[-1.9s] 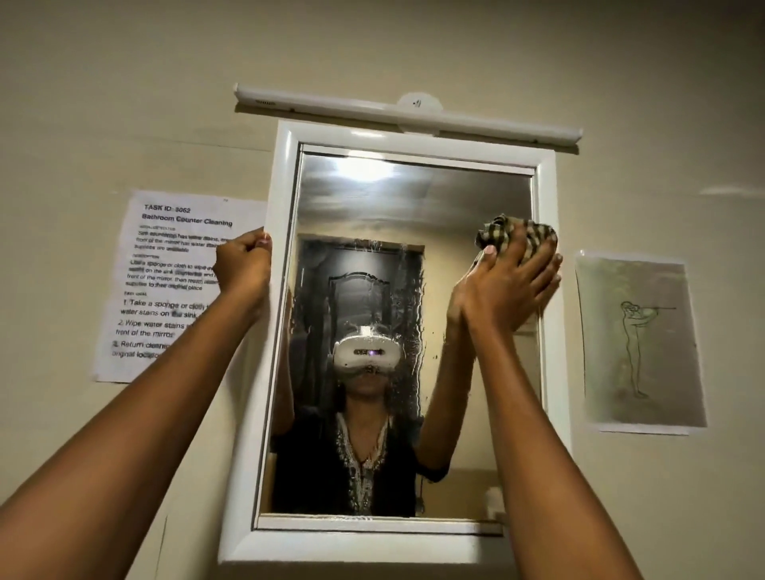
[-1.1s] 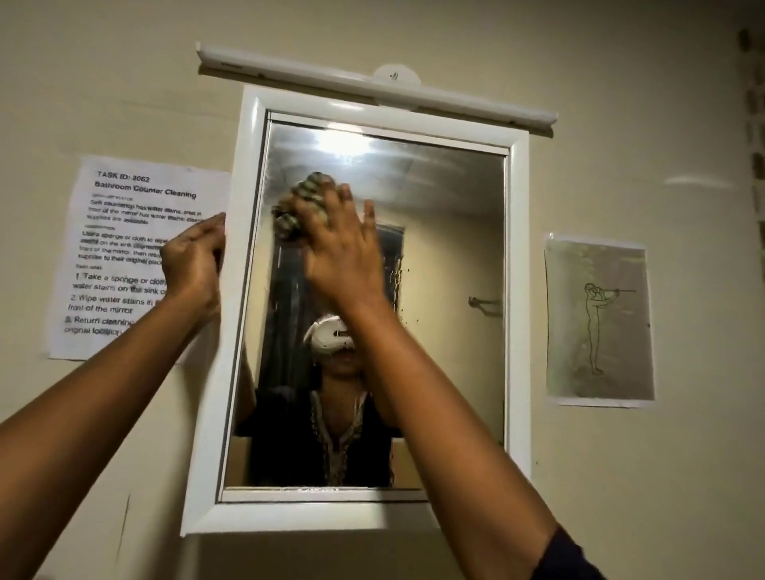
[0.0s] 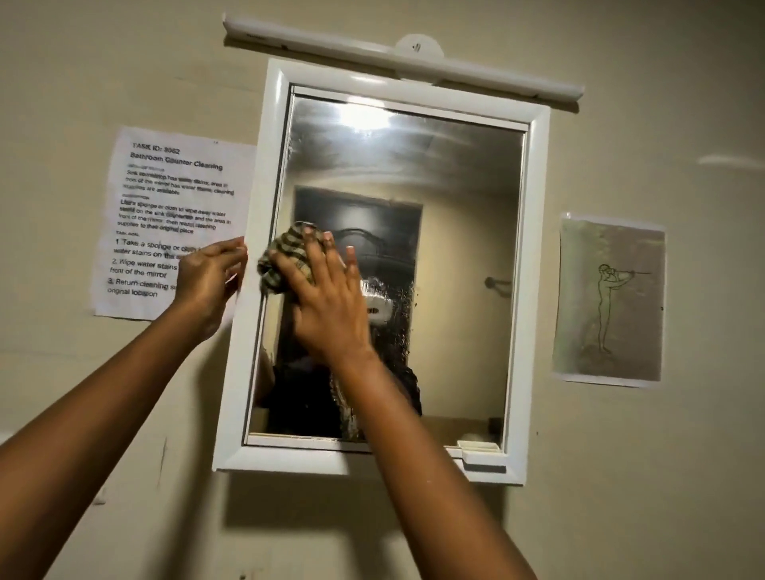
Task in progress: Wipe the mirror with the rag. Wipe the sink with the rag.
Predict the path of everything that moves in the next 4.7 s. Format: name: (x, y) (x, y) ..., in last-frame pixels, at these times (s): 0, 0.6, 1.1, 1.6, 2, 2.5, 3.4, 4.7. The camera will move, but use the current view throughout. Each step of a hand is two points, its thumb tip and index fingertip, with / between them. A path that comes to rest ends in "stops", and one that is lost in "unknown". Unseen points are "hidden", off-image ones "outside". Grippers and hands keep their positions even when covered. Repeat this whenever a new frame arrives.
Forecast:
green and black checkered rag: (288, 257) (486, 323) (253, 335) (526, 393) (281, 396) (434, 449) outside outside
left hand: (244, 252)/(254, 241) (242, 267)/(240, 251) (240, 284)/(240, 277) (247, 293)/(237, 279) (248, 298)/(239, 282) (247, 298)/(238, 284) (218, 412)/(225, 389) outside
right hand: (296, 295)/(284, 249) (451, 339)/(489, 310) (254, 366)/(245, 329) (502, 415)/(534, 386) (271, 451)/(261, 390) (470, 474)/(423, 457) outside outside

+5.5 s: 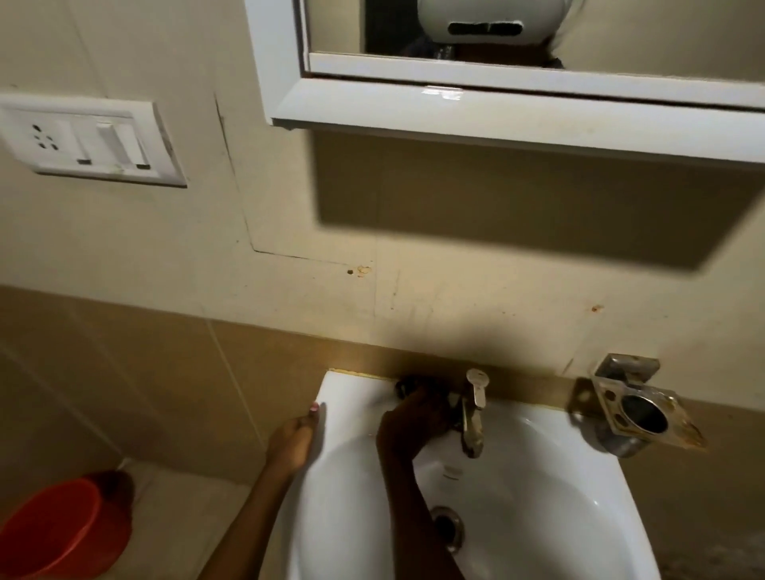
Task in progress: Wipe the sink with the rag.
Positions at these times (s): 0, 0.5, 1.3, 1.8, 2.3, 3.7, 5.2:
green and black checkered rag: (421, 390) (434, 391) (358, 392) (328, 420) (297, 570) outside outside
left hand: (314, 404)/(315, 432) (300, 396)/(311, 423) (269, 391)/(312, 414) (249, 385)/(290, 414) (310, 461)/(302, 461) (299, 486)/(308, 430) (300, 486)/(307, 431)
right hand: (401, 420)/(414, 397) (410, 433)/(424, 427) (362, 397)/(362, 385) (295, 433)/(292, 426) outside/(273, 577) outside outside

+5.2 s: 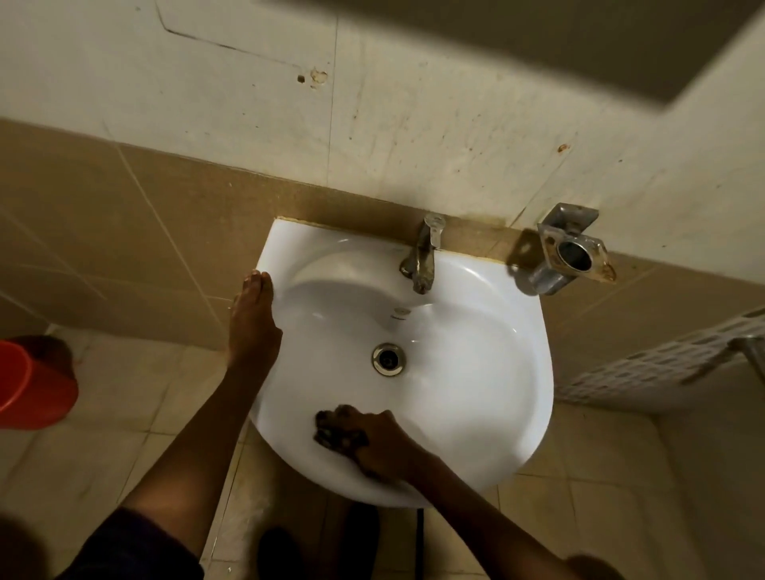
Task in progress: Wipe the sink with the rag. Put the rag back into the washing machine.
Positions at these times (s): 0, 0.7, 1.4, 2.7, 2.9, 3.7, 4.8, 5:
green and black checkered rag: (341, 433) (374, 332) (319, 358) (333, 427) (460, 449) (503, 316) (470, 367) (476, 364)
left hand: (254, 322)/(257, 273) (259, 319)/(258, 271) (267, 292)/(258, 270) (273, 295)/(261, 273) (273, 297)/(264, 277) (437, 284)/(452, 290) (458, 355)/(472, 309) (471, 333)/(469, 322)
right hand: (352, 441)/(324, 416) (367, 339)/(391, 321) (316, 365)/(322, 336) (349, 455)/(325, 415) (441, 460)/(432, 431) (513, 294)/(487, 290) (497, 302)/(480, 308) (512, 309)/(490, 299)

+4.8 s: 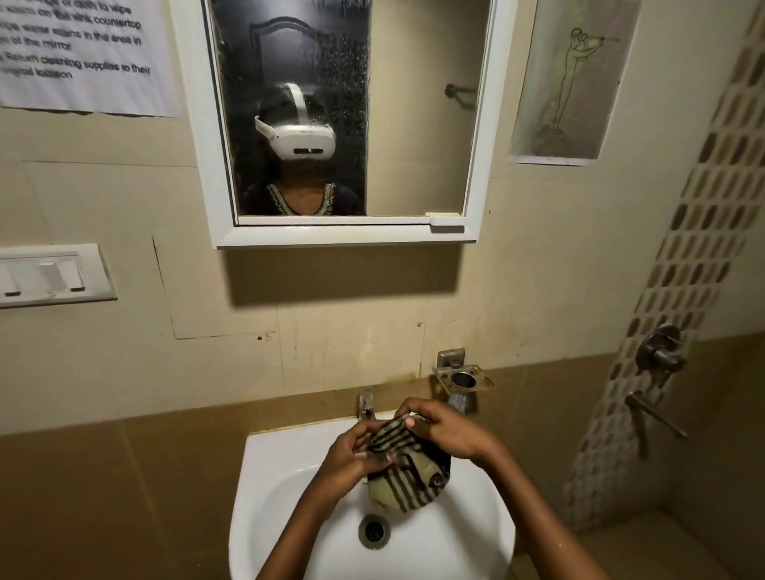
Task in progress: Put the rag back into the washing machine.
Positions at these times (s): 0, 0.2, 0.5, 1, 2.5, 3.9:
green and black checkered rag: (406, 466) (408, 462) (398, 462) (444, 470) outside hidden
left hand: (397, 462)/(395, 430) (397, 442)/(393, 436) (393, 427)/(393, 420) (415, 465)/(393, 502) outside unknown
right hand: (403, 418)/(395, 424) (413, 419)/(401, 418) (414, 430)/(411, 422) (438, 417)/(441, 420) outside unknown

